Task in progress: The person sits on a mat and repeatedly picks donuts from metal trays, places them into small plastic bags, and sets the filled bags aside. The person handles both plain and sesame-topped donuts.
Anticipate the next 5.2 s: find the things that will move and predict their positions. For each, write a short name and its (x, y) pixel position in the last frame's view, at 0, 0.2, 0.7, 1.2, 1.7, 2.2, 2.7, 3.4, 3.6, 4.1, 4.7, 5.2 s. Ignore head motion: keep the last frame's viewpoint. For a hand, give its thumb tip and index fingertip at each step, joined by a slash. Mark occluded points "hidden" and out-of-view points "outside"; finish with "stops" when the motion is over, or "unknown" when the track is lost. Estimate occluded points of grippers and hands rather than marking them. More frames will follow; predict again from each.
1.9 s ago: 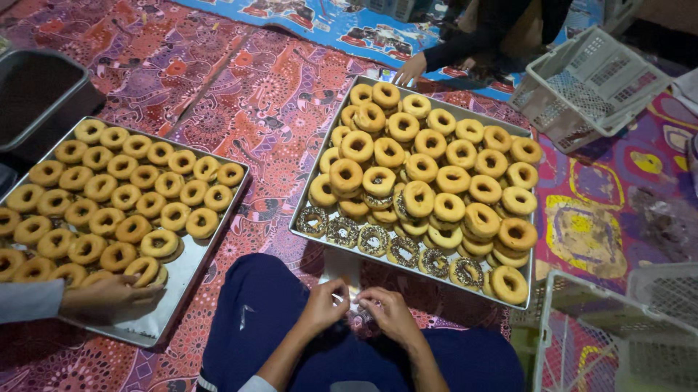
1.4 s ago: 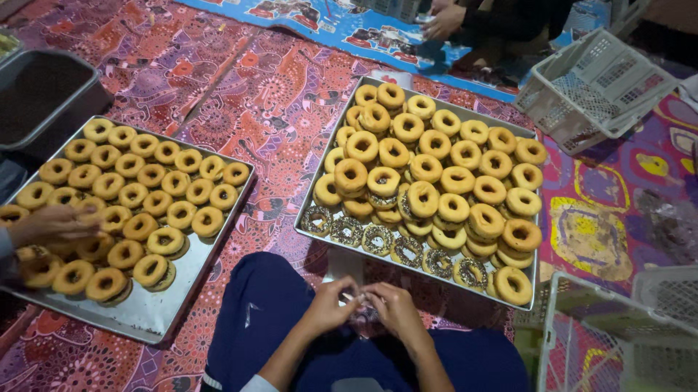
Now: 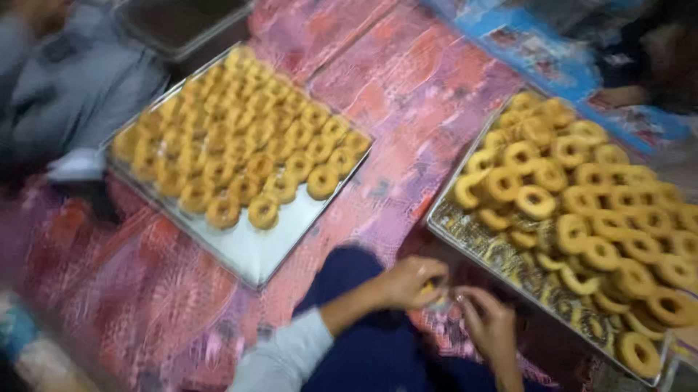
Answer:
clear plastic bag with yellow logo: (438, 294) (439, 287) (488, 327) (483, 357) (521, 330) (541, 330) (524, 323) (530, 343) (527, 337) (381, 329) stops
golden donut with sprinkled side: (639, 354) (639, 354) (639, 354) (639, 354) (639, 354) (639, 354) (633, 375) (479, 312) (486, 308) (370, 323) (370, 322) (378, 327)
left hand: (442, 292)/(438, 287) (440, 268)/(432, 263) (481, 331)/(483, 305) (497, 342)/(502, 338) (489, 318)/(494, 311) (519, 349)/(539, 348) (515, 280)/(514, 283) (490, 268)/(525, 280) (491, 331)/(500, 315) (372, 308)/(376, 305) (368, 308)/(374, 302) (367, 286)/(378, 284)
right hand: (461, 302)/(459, 291) (454, 289)/(453, 281) (510, 343)/(508, 335) (520, 367)/(518, 355) (539, 368)/(552, 353) (524, 362)/(543, 340) (627, 372)/outside (491, 364)/(535, 356) (490, 354)/(531, 345) (400, 336)/(399, 327) (393, 301)/(400, 273) (396, 320)/(390, 300)

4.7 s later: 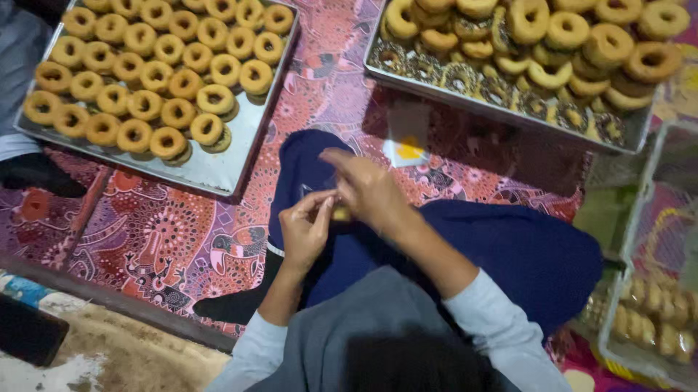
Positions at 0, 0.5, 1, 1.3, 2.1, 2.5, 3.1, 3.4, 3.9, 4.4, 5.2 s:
clear plastic bag with yellow logo: (340, 209) (357, 209) (329, 206) (349, 209) (458, 203) stops
golden donut with sprinkled side: (340, 212) (355, 213) (330, 205) (351, 206) (458, 203) stops
clear plastic bag with yellow logo: (408, 142) (408, 142) (408, 142) (408, 142) (408, 142) (413, 147) (467, 125) (486, 95) (442, 63) (457, 64) (363, 194)
golden donut with sprinkled side: (528, 20) (528, 20) (528, 20) (528, 20) (528, 20) (528, 20) (528, 20) (528, 20) (526, 16) (436, 99) (356, 202)
left hand: (328, 201)/(332, 193) (319, 183)/(332, 177) (302, 206)/(306, 210) (337, 222)/(337, 223) (398, 110)/(396, 115) (396, 145)/(398, 142) (439, 130)/(440, 119) (446, 119)/(427, 88) (393, 50)/(404, 44) (380, 67)/(410, 49) (340, 186)/(347, 182)
right hand: (341, 179)/(332, 150) (365, 197)/(354, 185) (351, 191)/(350, 193) (372, 211)/(380, 191) (532, 118)/(522, 127) (454, 141)/(449, 143) (458, 146)/(454, 137) (451, 146)/(454, 128) (508, 21)/(546, 4) (424, 124)/(459, 88) (370, 193)/(365, 189)

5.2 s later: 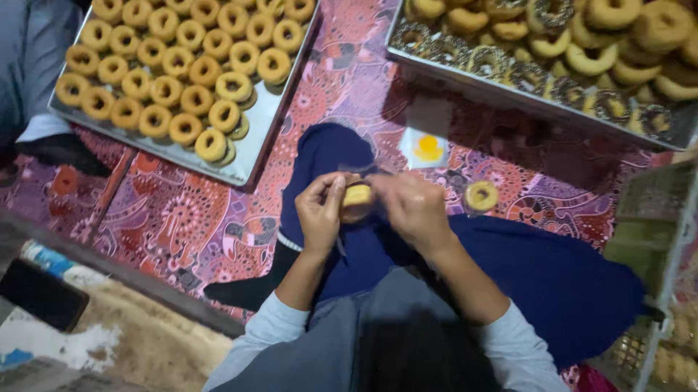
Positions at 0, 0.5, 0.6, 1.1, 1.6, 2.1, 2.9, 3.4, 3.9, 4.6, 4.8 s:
clear plastic bag with yellow logo: (357, 196) (361, 196) (352, 195) (371, 188) (371, 202) (329, 221) (353, 218) (373, 198) (373, 199) (399, 196) (463, 193)
golden donut with sprinkled side: (357, 199) (362, 199) (351, 200) (373, 188) (372, 204) (329, 227) (354, 224) (373, 203) (372, 201) (398, 197) (465, 193)
left hand: (342, 181)/(350, 177) (349, 192)/(354, 182) (340, 187)/(345, 179) (337, 187)/(342, 179) (346, 198)/(344, 173) (312, 198)/(304, 174) (325, 199)/(336, 201) (350, 189)/(350, 182) (352, 187)/(352, 186) (382, 194)/(377, 194) (445, 178)/(439, 176)
right hand: (372, 190)/(367, 185) (375, 165)/(371, 143) (415, 160)/(411, 142) (395, 167)/(392, 171) (392, 173)/(391, 176) (357, 213)/(353, 191) (367, 199)/(356, 201) (388, 166)/(379, 174) (385, 166)/(379, 171) (429, 196)/(427, 187) (480, 183)/(476, 182)

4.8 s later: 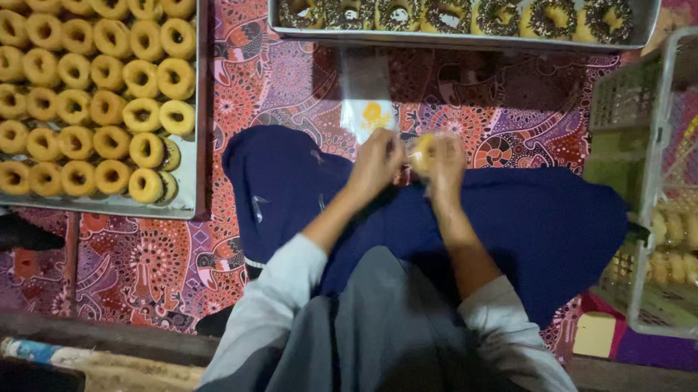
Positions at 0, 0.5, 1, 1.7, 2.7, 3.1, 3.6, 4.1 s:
clear plastic bag with yellow logo: (421, 155) (417, 141) (422, 138) (429, 135) stops
golden donut with sprinkled side: (423, 155) (417, 140) (422, 138) (429, 135) stops
clear plastic bag with yellow logo: (369, 107) (371, 119) (373, 112) (350, 33) (345, 40) (352, 59) (319, 172) (263, 236)
golden donut with sprinkled side: hidden outside outside outside (360, 56) (364, 74) (312, 186) (246, 251)
left hand: (397, 145)/(390, 144) (355, 104)/(356, 98) (365, 100)/(347, 60) (338, 14)/(326, 0) (290, 18)/outside (356, 97)/(338, 56) (308, 180)/(305, 171) (259, 210)/(264, 201)
right hand: (436, 139)/(434, 137) (404, 148)/(429, 114) (381, 98)/(380, 90) (390, 32)/(398, 17) (361, 93)/(378, 33) (366, 97)/(381, 46) (339, 168)/(337, 152) (267, 224)/(253, 207)

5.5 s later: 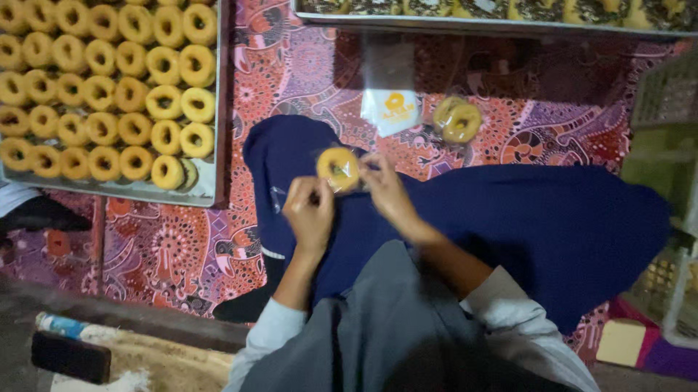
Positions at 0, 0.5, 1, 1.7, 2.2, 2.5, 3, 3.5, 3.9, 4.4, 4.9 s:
clear plastic bag with yellow logo: (453, 118) (478, 106) (499, 92) outside hidden hidden hidden hidden hidden hidden hidden
golden donut with sprinkled side: (453, 118) (478, 106) (499, 92) outside hidden hidden hidden hidden hidden hidden hidden
clear plastic bag with yellow logo: (459, 122) (478, 101) (487, 94) outside hidden hidden hidden hidden hidden hidden hidden
golden donut with sprinkled side: (459, 122) (478, 101) (487, 94) outside hidden hidden hidden hidden hidden hidden hidden
clear plastic bag with yellow logo: (339, 170) (478, 96) (481, 95) outside hidden hidden hidden hidden hidden hidden hidden
golden donut with sprinkled side: (339, 170) (480, 95) (490, 92) outside hidden hidden hidden hidden hidden hidden hidden
clear plastic bag with yellow logo: (392, 103) (392, 103) (392, 103) (392, 103) (399, 90) (433, 87) (456, 25) outside outside outside (372, 71)
golden donut with sprinkled side: hidden hidden hidden hidden hidden hidden hidden outside outside (423, 25) (391, 80)
left hand: (329, 179)/(325, 186) (470, 98)/(461, 88) (462, 82)/(471, 86) (354, 75)/(344, 66) (382, 87)/(382, 82) (428, 91)/(428, 69) (445, 76)/(438, 41) outside outside (377, 10)/outside (413, 139)/(399, 114)
right hand: (364, 169)/(367, 164) (485, 104)/(488, 97) (505, 102)/(502, 88) outside unknown

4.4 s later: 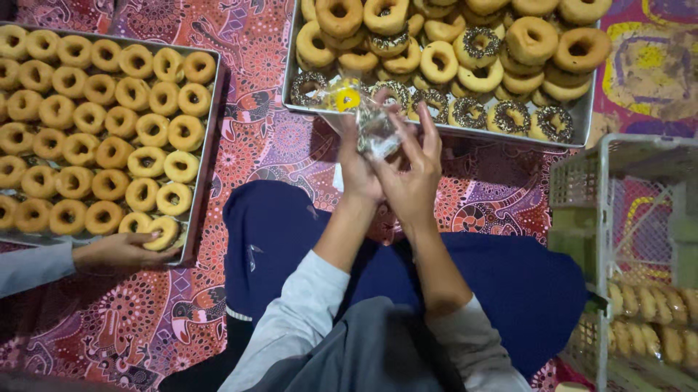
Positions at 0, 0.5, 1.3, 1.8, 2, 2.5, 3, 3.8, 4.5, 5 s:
clear plastic bag with yellow logo: (360, 114) (337, 165) (265, 275) (283, 253) (293, 255) (279, 220) (392, 191) (406, 180) stops
golden donut with sprinkled side: (377, 133) (352, 171) (272, 278) (287, 257) (294, 259) (279, 220) (392, 191) (406, 180) stops
clear plastic bag with yellow logo: (358, 176) (358, 176) (358, 176) (358, 176) (358, 176) (358, 176) (364, 177) (372, 171) (365, 113) (340, 91)
golden donut with sprinkled side: (478, 46) (478, 46) (478, 46) (478, 46) (478, 46) (478, 46) (478, 46) (478, 46) (478, 46) (408, 139)
left hand: (344, 116)/(377, 95) (369, 215)/(358, 195) (269, 242)/(275, 236) (265, 250)/(262, 236) (244, 240)/(255, 227) (265, 230)/(266, 239) (356, 173)/(351, 164) (357, 148)/(345, 124) (326, 79)/(341, 83) (307, 83)/(333, 72)
right hand: (373, 159)/(394, 118) (363, 190)/(364, 151) (278, 259)/(267, 245) (314, 264)/(307, 235) (310, 250)/(302, 235) (315, 221)/(314, 224) (403, 183)/(404, 176) (389, 173)/(394, 157) (458, 74)/(500, 35) (408, 160)/(415, 119)

